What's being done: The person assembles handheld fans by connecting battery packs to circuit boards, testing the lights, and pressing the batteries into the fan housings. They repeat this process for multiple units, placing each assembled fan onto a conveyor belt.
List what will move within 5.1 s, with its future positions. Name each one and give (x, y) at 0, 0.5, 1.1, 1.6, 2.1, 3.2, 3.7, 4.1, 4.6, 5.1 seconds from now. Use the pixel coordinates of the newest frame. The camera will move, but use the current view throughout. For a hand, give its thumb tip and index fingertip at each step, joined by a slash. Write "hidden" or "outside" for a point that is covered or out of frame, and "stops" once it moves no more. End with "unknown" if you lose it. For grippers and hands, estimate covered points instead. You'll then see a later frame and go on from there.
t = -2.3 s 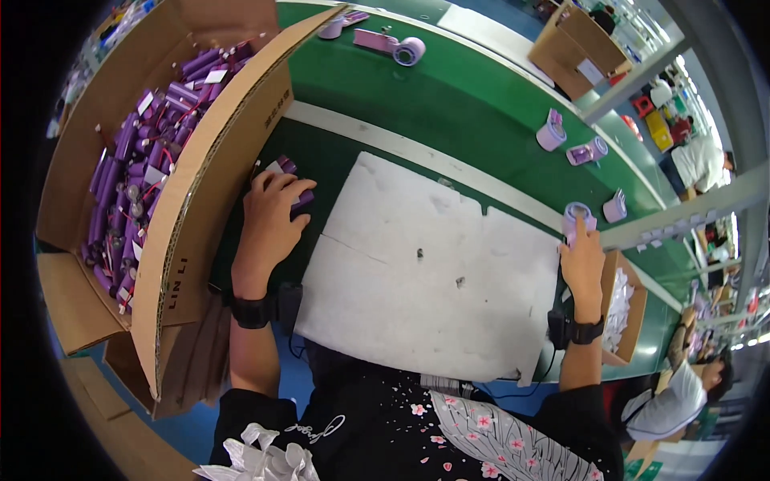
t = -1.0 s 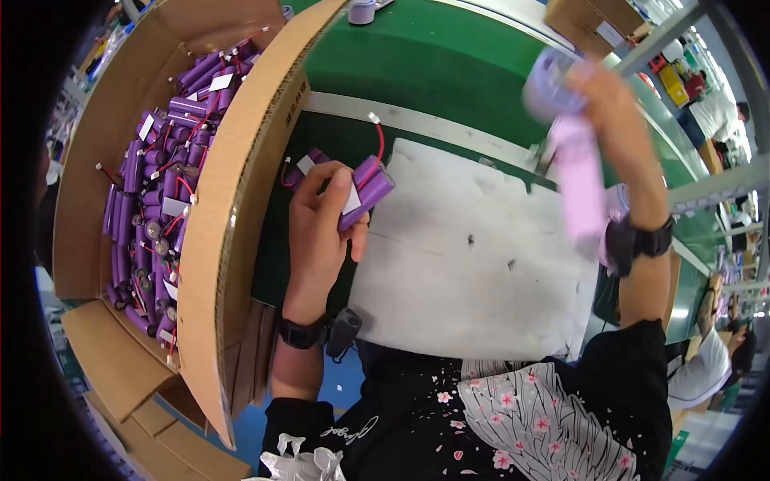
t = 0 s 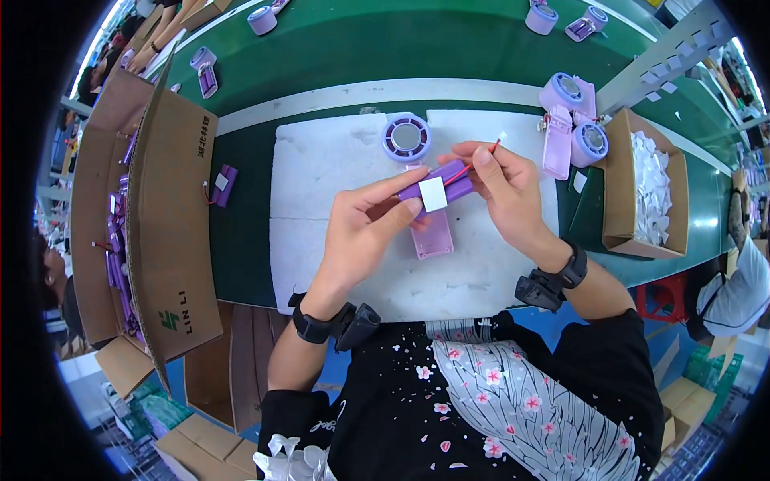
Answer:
purple handheld fan with open pink handle: (416, 176) (431, 172) (452, 165) (453, 166) (455, 165) (453, 172) stops
purple battery pack with red wire: (437, 189) (499, 190) (481, 199) (483, 204) hidden (487, 202) (487, 201) (487, 208) (485, 197) (487, 197)
left hand: (418, 209)/(425, 171) (421, 208)/(416, 167) (424, 202)/(437, 184) (406, 204)/(428, 195) (446, 207)/(441, 196) (427, 201)/(437, 174) (422, 203)/(428, 181) (422, 196)/(440, 171) (428, 190)/(442, 161) (425, 190)/(440, 171)
right hand: (479, 153)/(450, 154) (491, 143)/(474, 147) (451, 199)/(448, 184) (454, 201)/(449, 186) (459, 185)/(444, 155) (455, 203)/(452, 194) (452, 204)/(454, 196) (453, 204)/(452, 195) (452, 193)/(450, 161) (458, 191)/(456, 159)

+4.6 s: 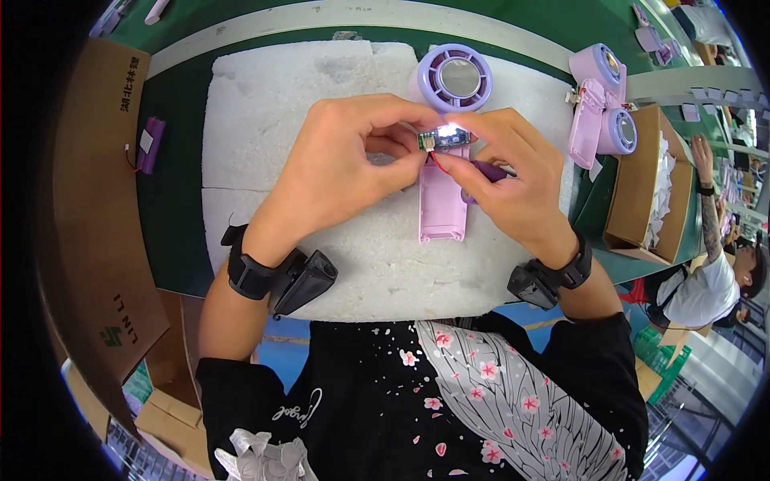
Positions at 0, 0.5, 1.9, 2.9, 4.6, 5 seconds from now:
purple handheld fan with open pink handle: (448, 135) (449, 137) (452, 136) (446, 132) (443, 111) (425, 95)
purple battery pack with red wire: (487, 173) (487, 171) (483, 196) (494, 190) (491, 156) (480, 145)
left hand: (414, 155)/(437, 118) (409, 154)/(432, 129) (418, 159)/(447, 129) (422, 160)/(460, 134) (425, 144)/(458, 117) (404, 124)/(437, 96)
right hand: (444, 160)/(450, 120) (450, 155)/(455, 118) (461, 159)/(464, 137) (473, 202)/(481, 153) (506, 164)/(512, 155) (603, 79)/(611, 68)

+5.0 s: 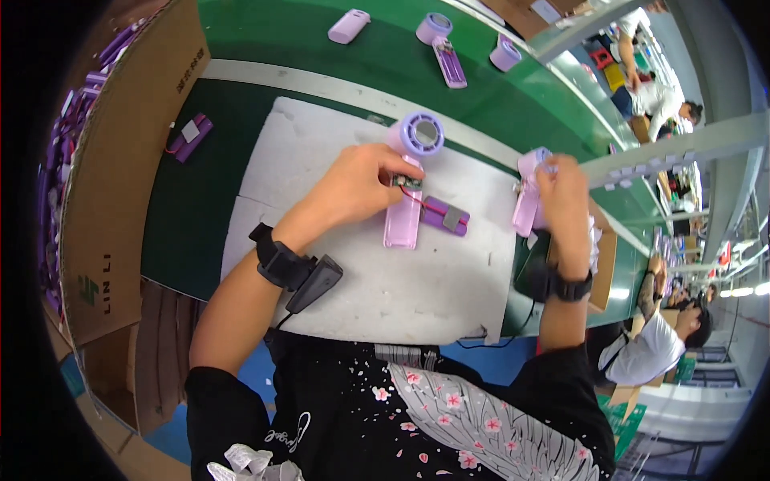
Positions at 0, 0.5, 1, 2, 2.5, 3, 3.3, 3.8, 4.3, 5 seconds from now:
purple handheld fan with open pink handle: (409, 174) (412, 175) (412, 173) (420, 167) (418, 167) (415, 171) (415, 169) (416, 178) (410, 161) (489, 88)
purple battery pack with red wire: (444, 216) (440, 221) (443, 239) (405, 236) (405, 234) (410, 233) (410, 229) (411, 229) (413, 212) (411, 52)
left hand: (390, 194)/(417, 177) (385, 196)/(412, 178) (387, 197)/(409, 176) (394, 197)/(420, 180) (396, 197)/(416, 179) (397, 206)/(415, 180) (405, 223)/(420, 182) (407, 223)/(422, 183) (407, 212)/(425, 173) (188, 149)/(205, 121)
right hand: (539, 170)/(546, 161) (443, 237)/(440, 203) (434, 245)/(421, 196) (414, 267)/(411, 209) (411, 261)/(419, 231) (413, 261)/(439, 235) (407, 256)/(423, 202) (412, 212)/(416, 198) (412, 233)/(414, 185) (512, 162)/(527, 143)

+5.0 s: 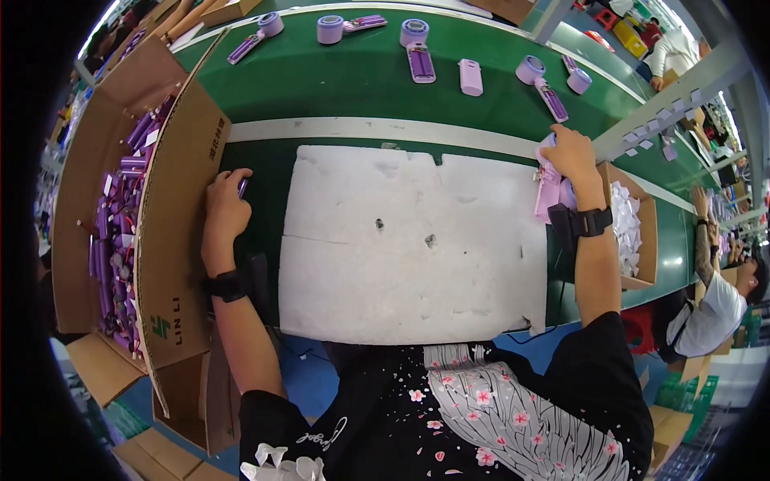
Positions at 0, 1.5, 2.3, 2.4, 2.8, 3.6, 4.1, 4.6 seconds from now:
purple handheld fan with open pink handle: (550, 171) (454, 191) stops
purple battery pack with red wire: (239, 186) (499, 210) (483, 219) (482, 220) (477, 223) hidden hidden hidden
left hand: (237, 198)/(247, 171) (440, 230)/(433, 199) (423, 232)/(430, 219) (425, 229)/(436, 214) (422, 225)/(438, 213) (435, 234)/(440, 220) (455, 225)/(449, 219) (439, 223)/(442, 214)
right hand: (544, 150)/(554, 127) (479, 183)/(463, 191) (457, 227)/(453, 212) (457, 227)/(453, 212) (454, 232)/(452, 220) (460, 221)/(455, 195) (460, 221)/(455, 191) (457, 221)/(454, 211)

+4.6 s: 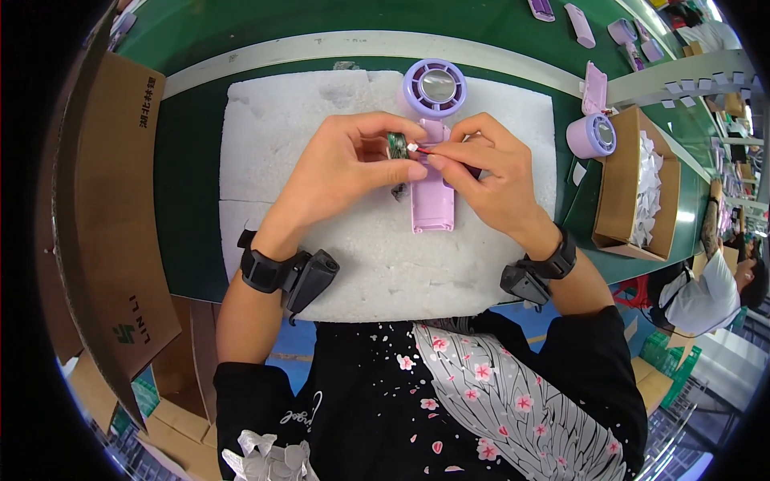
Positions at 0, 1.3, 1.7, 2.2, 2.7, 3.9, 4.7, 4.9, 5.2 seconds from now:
left hand: (414, 168)/(418, 155) (405, 172)/(417, 140) (407, 178)/(424, 144) (416, 172)/(438, 131) (418, 166)/(432, 132) (414, 170)/(431, 137) (414, 167)/(431, 137) (414, 164)/(437, 138) (416, 165)/(447, 148)
right hand: (439, 163)/(434, 151) (439, 175)/(437, 165) (443, 177)/(441, 168) (444, 170)/(441, 150) (440, 167)/(441, 133) (447, 158)/(451, 140) (448, 164)/(446, 146) (449, 160)/(453, 143) (449, 170)/(461, 147)

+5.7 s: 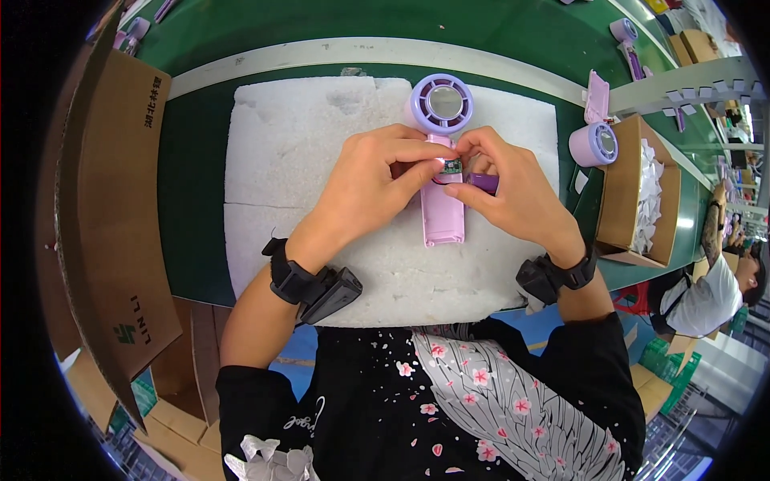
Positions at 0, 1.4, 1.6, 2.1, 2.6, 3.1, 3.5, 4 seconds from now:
purple handheld fan with open pink handle: (442, 152) (424, 143) (422, 144) (410, 138) (411, 133) (413, 126) (412, 132) (412, 133)
purple battery pack with red wire: (484, 185) (469, 178) (464, 178) (451, 169) (460, 168) (466, 166) (465, 206) (452, 210)
left hand: (429, 169)/(450, 152) (398, 174)/(431, 147) (398, 172)/(428, 145) (389, 163)/(413, 139) (392, 159)/(417, 132) (395, 155)/(417, 125) (401, 162)/(418, 129) (402, 161)/(416, 133)
right hand: (450, 194)/(458, 150) (484, 191)/(492, 188) (480, 193)/(482, 186) (466, 191)/(471, 188) (493, 170)/(496, 167) (456, 181)/(448, 139) (482, 238)/(434, 156) (467, 250)/(439, 172)

